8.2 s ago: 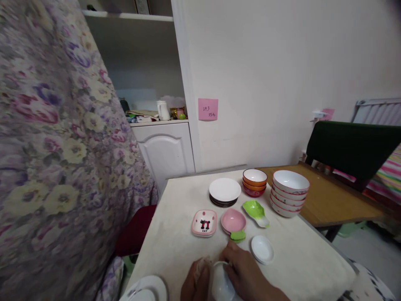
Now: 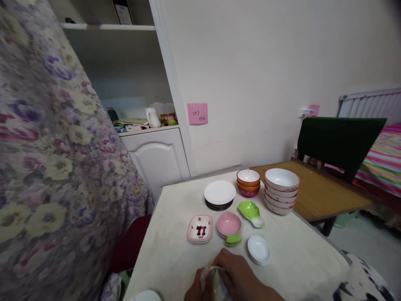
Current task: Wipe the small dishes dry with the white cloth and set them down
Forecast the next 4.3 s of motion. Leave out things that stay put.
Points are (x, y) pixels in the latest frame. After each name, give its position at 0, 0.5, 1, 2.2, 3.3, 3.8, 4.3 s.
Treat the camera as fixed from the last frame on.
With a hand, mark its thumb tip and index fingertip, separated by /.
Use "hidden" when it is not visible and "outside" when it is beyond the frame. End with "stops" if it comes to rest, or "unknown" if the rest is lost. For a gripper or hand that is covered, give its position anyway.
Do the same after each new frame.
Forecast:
small white dish: (218, 285) (217, 286) (218, 289) (221, 291) (218, 295) (217, 292) (212, 281)

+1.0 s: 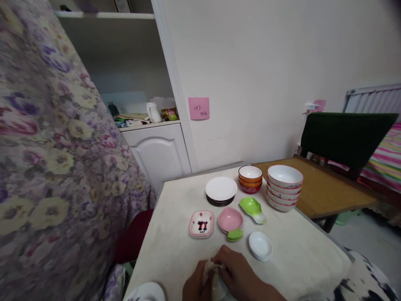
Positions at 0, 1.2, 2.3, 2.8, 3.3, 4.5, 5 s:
small white dish: (219, 283) (222, 285) (219, 288) (218, 286) (213, 275) (230, 268) (261, 242)
left hand: (211, 266)/(213, 268) (213, 276)/(213, 259) (216, 270)/(212, 274) (210, 273)/(205, 256) (207, 264)/(212, 260) (208, 265)/(209, 254) unknown
right hand: (222, 271)/(214, 269) (226, 267)/(221, 267) (221, 267)/(216, 271) (220, 270)/(216, 271) (215, 267)/(216, 268) (238, 257)/(227, 248) (268, 235)/(269, 239)

